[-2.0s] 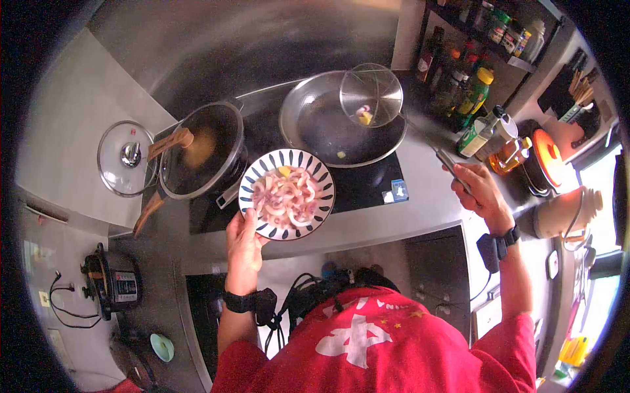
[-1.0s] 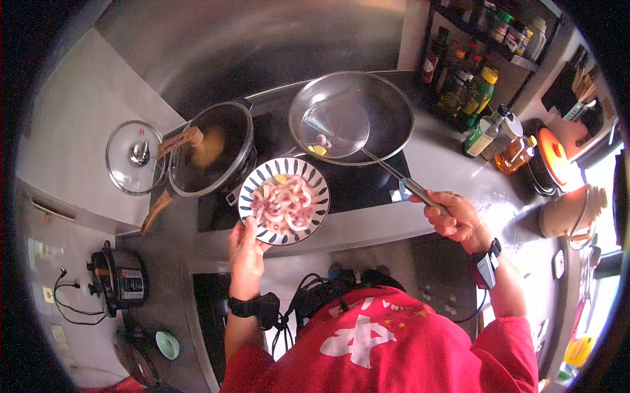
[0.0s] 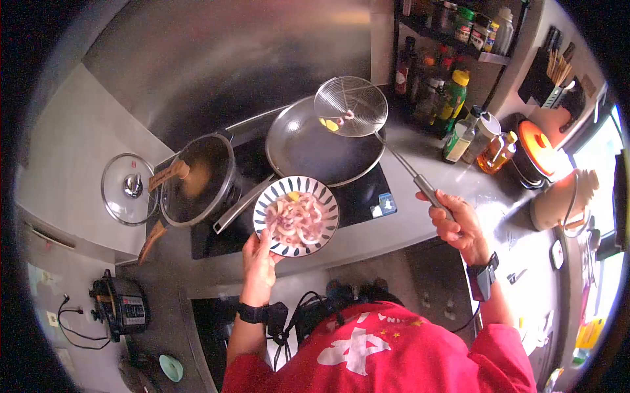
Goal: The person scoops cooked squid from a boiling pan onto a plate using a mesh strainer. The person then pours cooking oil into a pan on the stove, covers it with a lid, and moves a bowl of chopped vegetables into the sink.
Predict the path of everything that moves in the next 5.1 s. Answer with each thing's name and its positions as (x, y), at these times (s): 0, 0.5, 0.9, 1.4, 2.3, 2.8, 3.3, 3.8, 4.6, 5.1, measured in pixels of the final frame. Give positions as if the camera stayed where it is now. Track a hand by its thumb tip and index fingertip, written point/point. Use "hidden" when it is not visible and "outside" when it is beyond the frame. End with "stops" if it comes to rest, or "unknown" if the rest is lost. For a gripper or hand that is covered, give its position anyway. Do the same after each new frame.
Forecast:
striped plate of squid: (296, 216) (296, 219) (292, 221) (314, 225) (345, 222) (348, 224) (343, 220) stops
long-handled mesh strainer: (375, 132) (339, 119) (291, 124) (244, 181) (256, 225) (257, 233) (249, 231) (245, 208) (216, 187) (210, 182)
yellow ginger slice: (293, 196) (296, 197) (298, 199) hidden hidden (356, 206) (338, 206) (310, 206) (341, 195) (314, 178)
left hand: (264, 227)/(272, 221) (262, 228)/(271, 224) (255, 221)/(268, 220) (289, 212)/(299, 216) (322, 215)/(327, 218) (319, 219)/(326, 222) (304, 214)/(312, 217) (264, 272)/(282, 273) (210, 236)/(221, 240) (206, 229)/(217, 234)
right hand: (441, 187)/(422, 193) (414, 184)/(392, 191) (380, 235)/(352, 234) (262, 308)/(266, 298) (290, 334)/(274, 327) (287, 336)/(273, 329) (280, 330)/(270, 323) (249, 295)/(246, 299) (352, 200)/(357, 197) (332, 180)/(337, 177)

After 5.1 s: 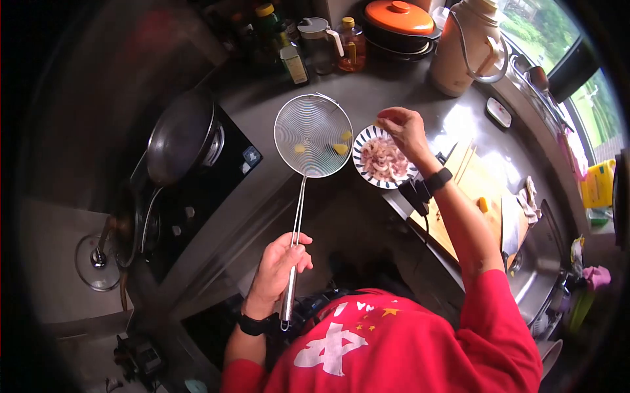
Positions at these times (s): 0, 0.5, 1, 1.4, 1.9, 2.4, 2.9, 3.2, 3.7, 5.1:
striped plate of squid: (385, 157) (385, 157) (385, 157) (385, 157) (385, 157) (385, 157) (385, 157) (384, 155) (399, 175) (407, 143)
long-handled mesh strainer: (304, 176) (372, 181) (531, 248) (561, 305) (558, 306) (558, 266) (518, 200) (509, 194) stops
yellow ginger slice: (378, 124) (424, 155) (566, 250) hidden hidden hidden hidden hidden hidden hidden
left hand: (303, 244)/(311, 241) (351, 237)/(358, 239) (486, 279)/(483, 277) (515, 311)/(513, 303) (487, 254)/(485, 250) (370, 185)/(365, 180) (366, 177)/(358, 171) (366, 172)/(355, 162) (374, 190)/(379, 177) (388, 157)/(389, 145)
right hand: (382, 121)/(382, 117) (404, 192)/(398, 204) (458, 305)/(466, 283) (522, 319)/(515, 321) (526, 325)/(520, 329) (518, 300)/(515, 305) (495, 242)/(498, 241) (485, 239)/(490, 236) (491, 261)/(498, 254) (476, 300)/(481, 292)

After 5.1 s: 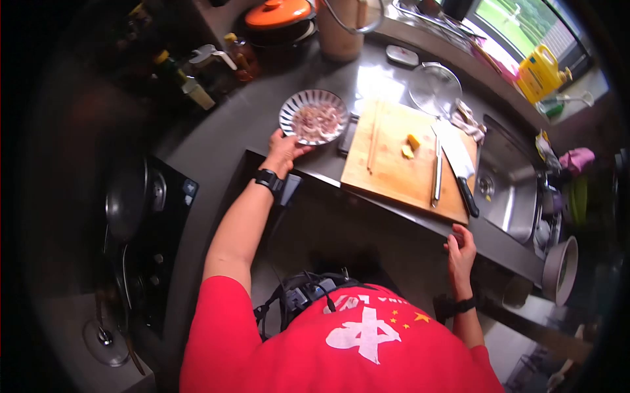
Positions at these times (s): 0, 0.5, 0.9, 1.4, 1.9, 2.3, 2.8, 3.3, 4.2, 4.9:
glass oil dispenser with steel cap: hidden hidden (163, 88) (163, 88) (163, 88) (163, 88) (163, 88) (154, 89) (99, 141) (98, 167)
silver stove knob: (159, 258) (159, 258) (159, 258) (159, 258) (157, 262) (158, 264) (162, 270) (158, 272) (158, 270) (161, 262)
left hand: (299, 136)/(298, 126) (286, 133)/(277, 128) (167, 206)/(172, 208) (144, 273)/(149, 279) (141, 261)/(143, 268) (143, 260)/(146, 267) (146, 263)/(151, 271) (140, 264)/(144, 272) (139, 266)/(143, 273) (144, 264)/(147, 270)
right hand: (451, 235)/(454, 225) (424, 232)/(423, 222) (383, 211)/(379, 202) (296, 215)/(292, 201) (232, 227)/(224, 218) (190, 189)/(187, 181) (139, 93)/(142, 90) (143, 72)/(151, 81) (79, 141)/(89, 135) (79, 184)/(86, 172)

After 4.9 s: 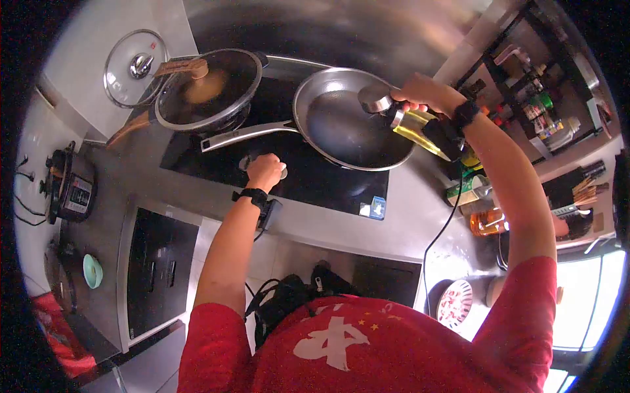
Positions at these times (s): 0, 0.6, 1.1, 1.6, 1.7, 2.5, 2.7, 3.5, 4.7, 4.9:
glass oil dispenser with steel cap: (411, 123) (440, 143) (438, 143) (427, 141) (426, 140) (435, 142) (435, 143) (465, 152) (468, 139) (467, 140)
silver stove knob: (280, 171) (278, 171) (276, 171) (276, 170) (276, 170) (275, 170) (275, 169) (270, 171) stops
right hand: (393, 93)/(407, 106) (441, 104)/(452, 124) (449, 110)/(457, 132) (416, 106)/(429, 122) (415, 104)/(429, 121) (416, 106)/(431, 122) (415, 110)/(430, 124) (492, 127)/(483, 136) (478, 133)/(477, 137) (473, 132)/(472, 136)

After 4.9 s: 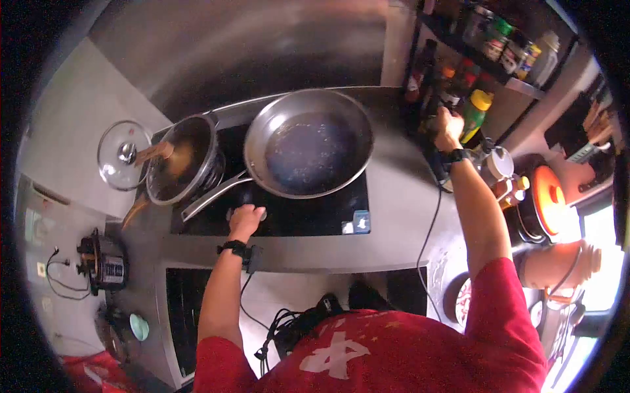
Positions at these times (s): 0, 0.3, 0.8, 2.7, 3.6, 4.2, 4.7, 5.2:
silver stove knob: (259, 213) (258, 214) hidden hidden hidden (258, 226) (257, 218) (259, 216)
left hand: (261, 207)/(254, 212) (262, 208)/(256, 211) (263, 213)/(257, 213) (270, 241)/(253, 223) (277, 299)/(274, 294) (249, 244)/(244, 244) (262, 217)/(256, 214) (262, 214)/(256, 213)
right hand: (440, 105)/(444, 109) (436, 121)/(446, 118) (398, 242)/(397, 234) outside outside outside outside outside/(437, 391)

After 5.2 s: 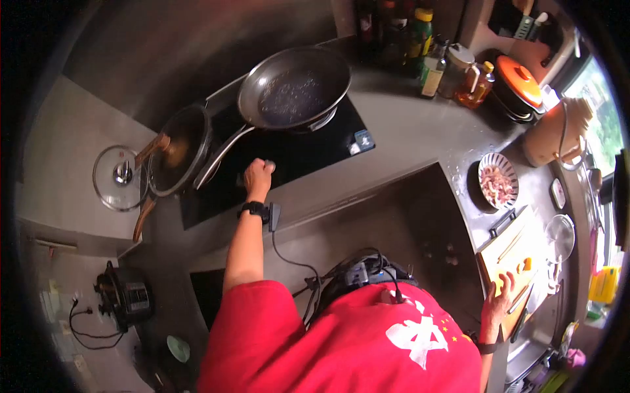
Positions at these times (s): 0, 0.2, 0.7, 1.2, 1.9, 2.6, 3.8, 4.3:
left hand: (270, 164)/(264, 167) (268, 157)/(262, 163) (265, 161)/(265, 168) (252, 192)/(253, 201) (217, 283)/(218, 284) (184, 306)/(173, 300) (188, 315)/(174, 303) (187, 318)/(172, 306)
right hand: (496, 283)/(502, 274) (492, 279)/(498, 270) (481, 270)/(485, 260) (481, 246)/(484, 235) (461, 228)/(466, 230) (147, 290)/(154, 283) (262, 168)/(274, 160) (262, 164)/(275, 155)

